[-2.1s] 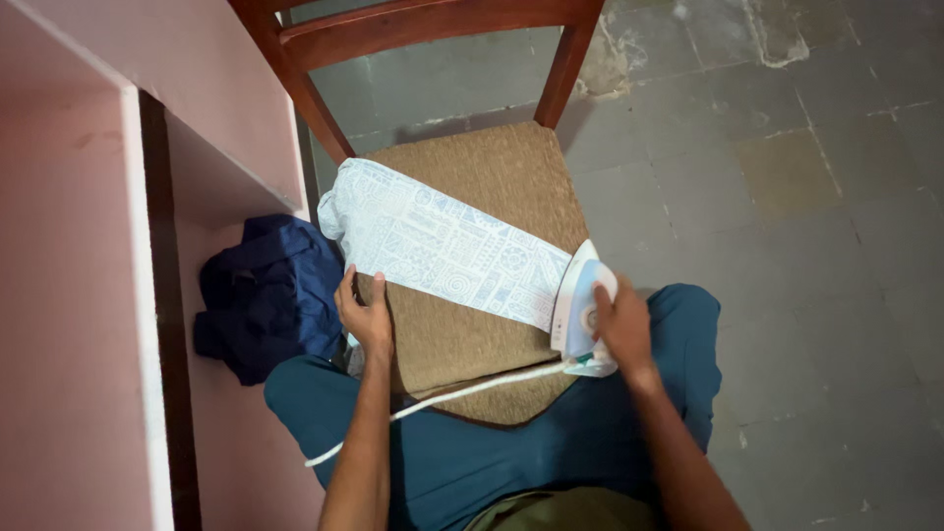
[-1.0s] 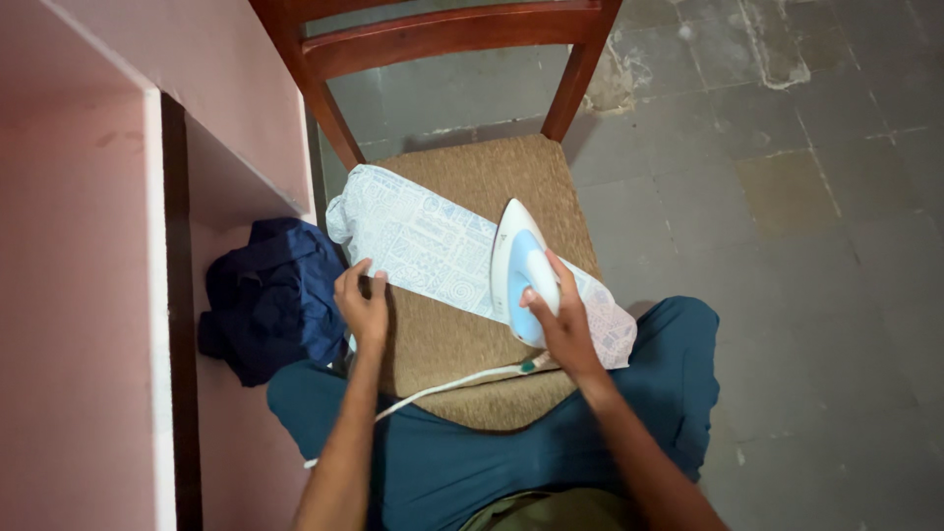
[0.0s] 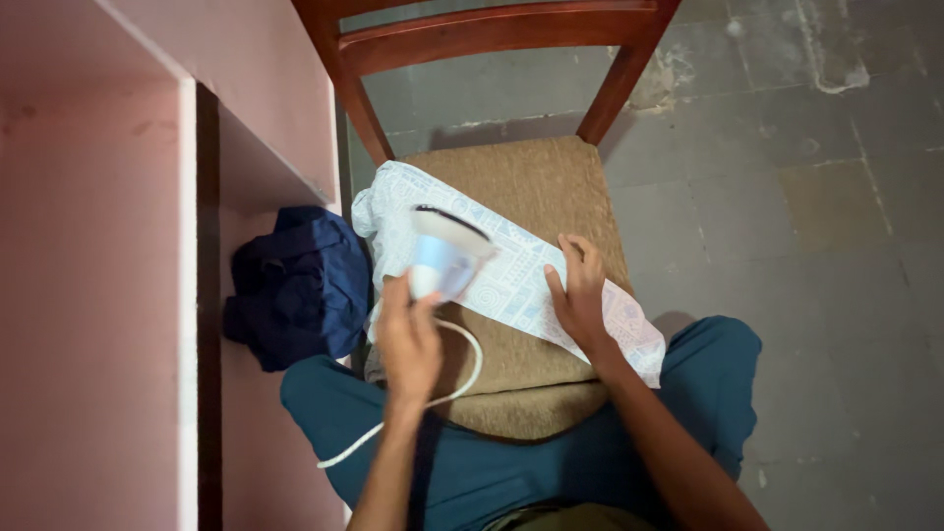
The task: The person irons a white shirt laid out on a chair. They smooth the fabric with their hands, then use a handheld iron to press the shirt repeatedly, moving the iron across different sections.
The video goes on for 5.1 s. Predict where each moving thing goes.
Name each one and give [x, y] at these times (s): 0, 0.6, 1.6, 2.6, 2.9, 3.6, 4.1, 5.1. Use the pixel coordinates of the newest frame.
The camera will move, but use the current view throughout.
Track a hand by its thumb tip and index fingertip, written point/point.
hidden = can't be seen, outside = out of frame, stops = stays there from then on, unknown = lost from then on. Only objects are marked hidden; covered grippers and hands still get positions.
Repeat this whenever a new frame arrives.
white and blue clothes iron: [445, 257] [97, 258] [74, 246] [87, 258] stops
white shirt with light blue pattern: [499, 273] [499, 273] [499, 273] [453, 260] [405, 229] [501, 216] [484, 289] [555, 246]
left hand: [422, 294]/[412, 267] [100, 301]/[98, 293] [93, 287]/[62, 278] [130, 292]/outside [352, 257]/[321, 232] [488, 291]/[496, 263] [579, 381]/[586, 344] [481, 286]/[483, 245]
right hand: [549, 270]/[563, 240] [530, 267]/[544, 235] [529, 266]/[542, 235] [543, 263]/[557, 254] [551, 221]/[561, 222] [818, 185]/[820, 190] [608, 258]/[618, 242] [802, 197]/[804, 217]

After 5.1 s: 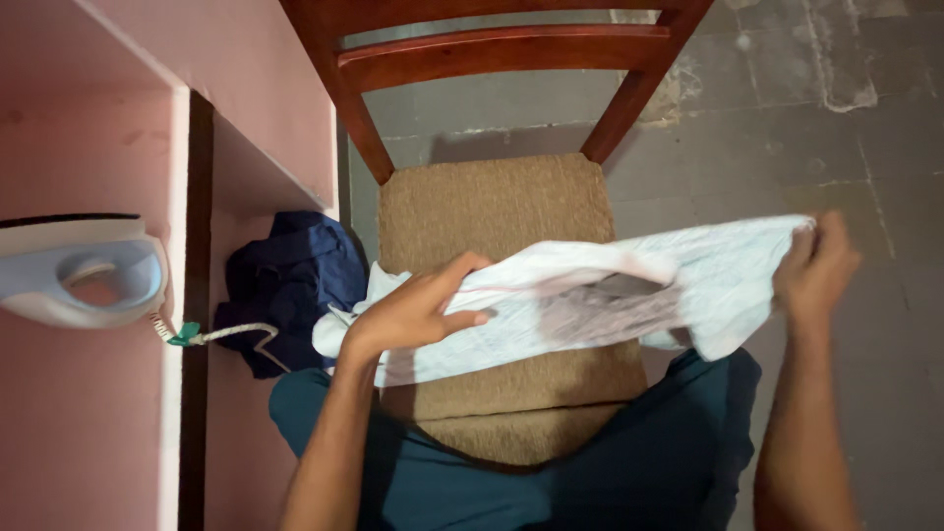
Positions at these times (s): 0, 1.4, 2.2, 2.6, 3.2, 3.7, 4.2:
white shirt with light blue pattern: [568, 299] [494, 277] [501, 276] [511, 331] [513, 327] [506, 325] [509, 314]
left hand: [482, 315]/[486, 272] [435, 370]/[442, 355] [463, 409]/[460, 405] [475, 465]/[467, 462] [408, 280]/[390, 267] [346, 281]/[330, 257] [450, 274]/[443, 261]
right hand: [808, 229]/[810, 249] [716, 319]/[694, 308] [667, 359]/[643, 340] [680, 429]/[651, 410] [618, 249]/[624, 251] [655, 227]/[665, 219] [574, 236]/[591, 210]

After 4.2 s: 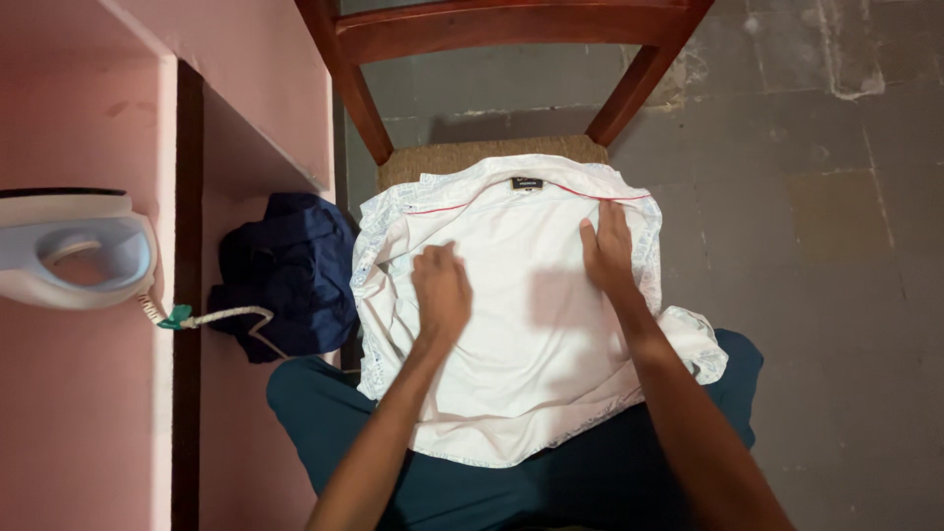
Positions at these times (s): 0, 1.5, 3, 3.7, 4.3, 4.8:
white shirt with light blue pattern: [516, 302] [509, 278] [510, 280] [511, 269] [498, 277] [493, 277]
left hand: [459, 259]/[452, 246] [409, 189]/[395, 178] [420, 187]/[404, 177] [402, 171]/[394, 172] [443, 374]/[428, 370] [413, 423]/[415, 388]
right hand: [585, 225]/[603, 199] [591, 176]/[626, 152] [598, 177]/[609, 171] [610, 146]/[608, 145] [613, 346]/[617, 317] [658, 364]/[647, 350]

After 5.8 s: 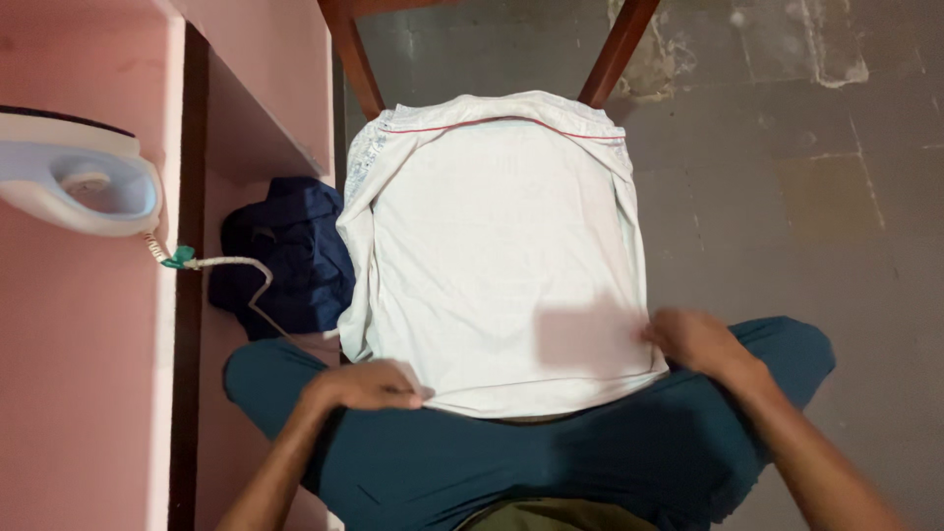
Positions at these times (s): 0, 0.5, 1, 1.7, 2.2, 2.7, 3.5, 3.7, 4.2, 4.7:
white shirt with light blue pattern: [499, 258] [498, 254] [507, 234] [508, 218] [508, 223] [507, 223] [506, 246] stops
left hand: [424, 403]/[391, 408] [402, 254]/[372, 233] [435, 160]/[409, 128] [414, 132]/[403, 117] [396, 135]/[390, 119] [443, 155]/[422, 134] [503, 203]/[486, 162] [484, 189]/[469, 165] [128, 193]/[33, 250] [93, 159]/[63, 159]
right hand: [641, 333]/[650, 339] [594, 212]/[612, 190] [581, 157]/[592, 127] [574, 128]/[579, 103] [603, 117]/[596, 109] [575, 132]/[592, 112] [531, 194]/[551, 158] [534, 197]/[552, 167] [538, 206]/[555, 182] [538, 213]/[552, 190]

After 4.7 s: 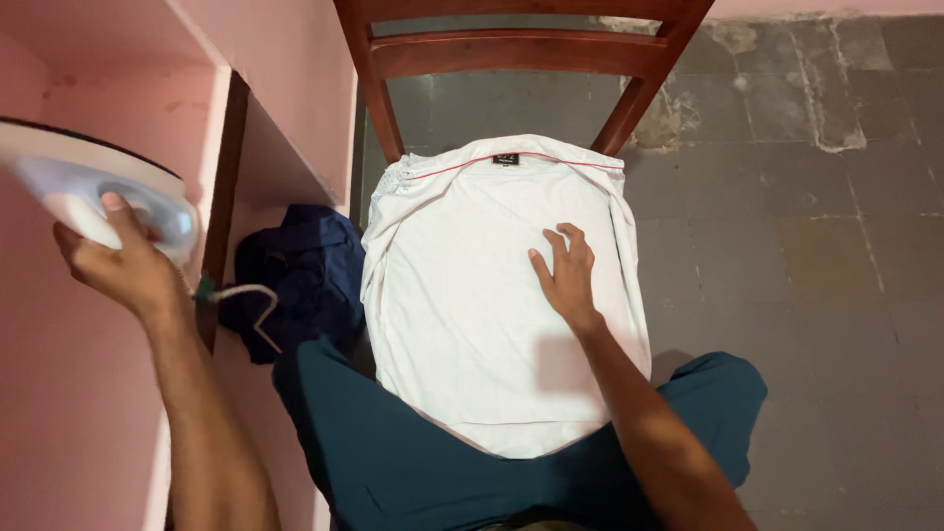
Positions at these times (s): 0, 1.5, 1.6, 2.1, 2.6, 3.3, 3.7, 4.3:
white and blue clothes iron: [103, 195] [494, 299] [494, 298] [546, 260] [553, 276] [513, 280] [491, 250] [474, 246]
left hand: [114, 197]/[87, 196] [486, 250]/[500, 288] [475, 249]/[482, 283] [416, 324]/[409, 322] [425, 399]/[418, 392] [449, 275]/[440, 252] [440, 272]/[420, 245] [424, 223]/[406, 191]
right hand: [532, 253]/[546, 232] [506, 276]/[525, 260] [508, 273]/[524, 260] [562, 232]/[579, 222] [558, 262]/[561, 234] [508, 254]/[521, 229] [491, 217]/[504, 202] [468, 215]/[480, 198]

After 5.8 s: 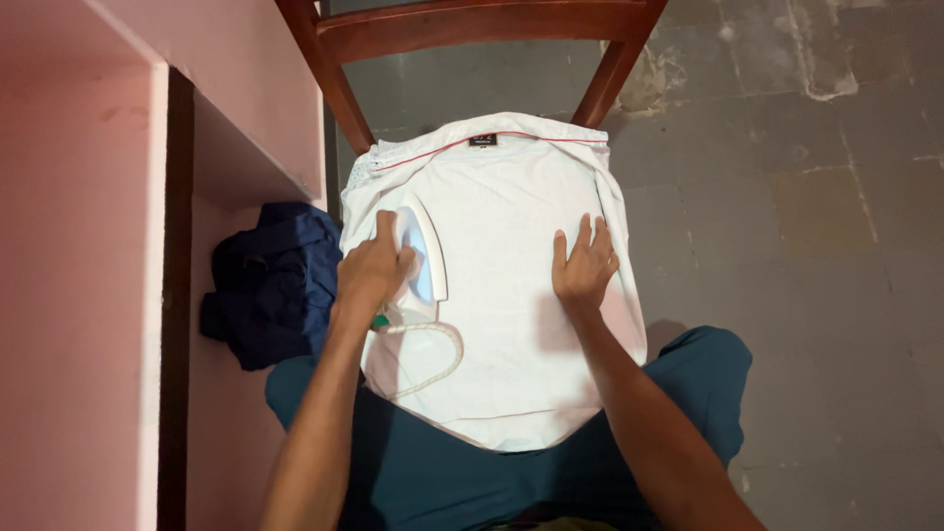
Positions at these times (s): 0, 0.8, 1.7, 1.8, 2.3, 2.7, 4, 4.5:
white and blue clothes iron: [413, 263] [396, 266] [400, 259] [402, 242] [427, 249] [432, 217] [443, 250] [435, 256]
left hand: [409, 247]/[389, 216] [386, 253]/[374, 220] [393, 239]/[383, 208] [394, 223]/[386, 194] [424, 226]/[415, 194] [431, 190]/[424, 161] [445, 231]/[436, 196] [431, 242]/[423, 206]
right hand: [558, 239]/[588, 218] [562, 234]/[591, 216] [561, 237]/[590, 218] [560, 239]/[589, 219] [561, 239]/[590, 216] [561, 235]/[582, 209] [557, 240]/[566, 210] [555, 237]/[564, 208]

